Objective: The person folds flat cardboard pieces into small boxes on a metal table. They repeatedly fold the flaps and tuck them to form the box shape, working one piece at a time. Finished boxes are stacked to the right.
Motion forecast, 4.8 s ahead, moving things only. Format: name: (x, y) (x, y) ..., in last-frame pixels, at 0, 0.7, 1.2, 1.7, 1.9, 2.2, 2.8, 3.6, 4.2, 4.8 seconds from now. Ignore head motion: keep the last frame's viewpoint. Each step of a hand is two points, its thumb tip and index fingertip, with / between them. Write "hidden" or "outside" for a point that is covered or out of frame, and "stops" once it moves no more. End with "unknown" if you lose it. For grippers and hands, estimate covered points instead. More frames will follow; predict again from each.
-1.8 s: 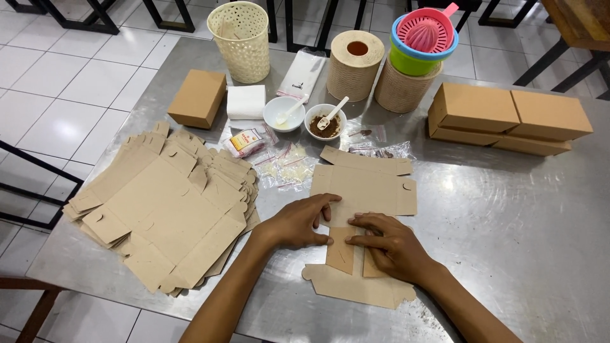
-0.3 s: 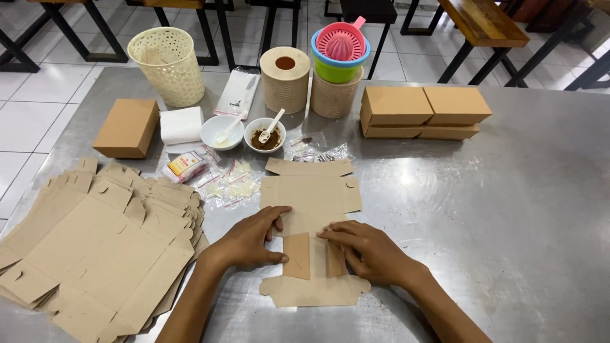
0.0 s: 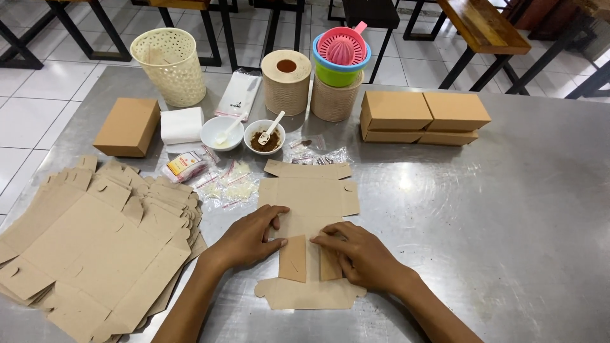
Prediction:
flat brown cardboard box blank: (310, 234) (319, 242) (315, 238) (300, 263) (302, 282) (298, 290) stops
left hand: (283, 242)/(288, 214) (283, 267)/(284, 251) (270, 234)/(280, 203) (270, 220)/(274, 208) (264, 233)/(256, 222) (267, 251)/(261, 221) (305, 255)/(312, 235) (314, 255)/(308, 238) stops
right hand: (342, 251)/(312, 240) (353, 246)/(365, 237) (371, 234)/(367, 220) (346, 250)/(354, 251) (341, 262)/(337, 257) (335, 271)/(343, 277) (337, 251)/(327, 250) (325, 277)/(318, 218) (324, 243)/(319, 219) (324, 276)/(313, 222)

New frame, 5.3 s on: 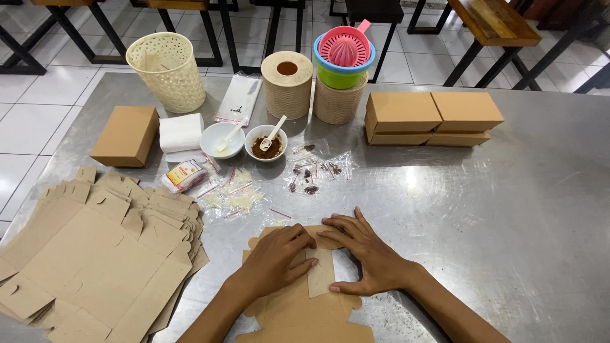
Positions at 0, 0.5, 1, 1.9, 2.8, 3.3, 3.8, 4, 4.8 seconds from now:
left hand: (317, 261)/(311, 251) (317, 261)/(311, 251) (316, 261)/(310, 251) (315, 262)/(311, 252) (315, 262)/(311, 251) (315, 263)/(311, 252) (316, 262)/(311, 251) (316, 263)/(311, 252) (257, 284)/(259, 245)
right hand: (330, 292)/(318, 232) (328, 276)/(318, 231) (325, 247)/(318, 228) (327, 283)/(316, 234) (326, 273)/(318, 234) (326, 280)/(317, 234) (327, 253)/(321, 234) (327, 256)/(319, 235) (321, 284)/(304, 247)

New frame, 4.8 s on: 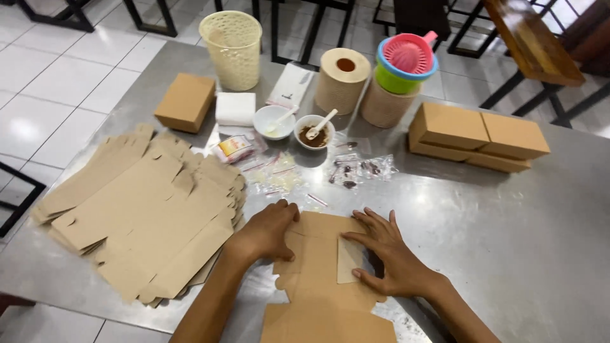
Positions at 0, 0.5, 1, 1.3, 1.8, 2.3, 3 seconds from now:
left hand: (288, 262)/(294, 226) (279, 263)/(282, 230) (291, 253)/(291, 224) (309, 245)/(319, 220) (307, 233)/(306, 216) (305, 257)/(310, 215) (305, 250)/(309, 215)
right hand: (353, 272)/(341, 234) (343, 262)/(308, 239) (340, 258)/(310, 238) (337, 250)/(323, 219) (341, 254)/(315, 237) stops

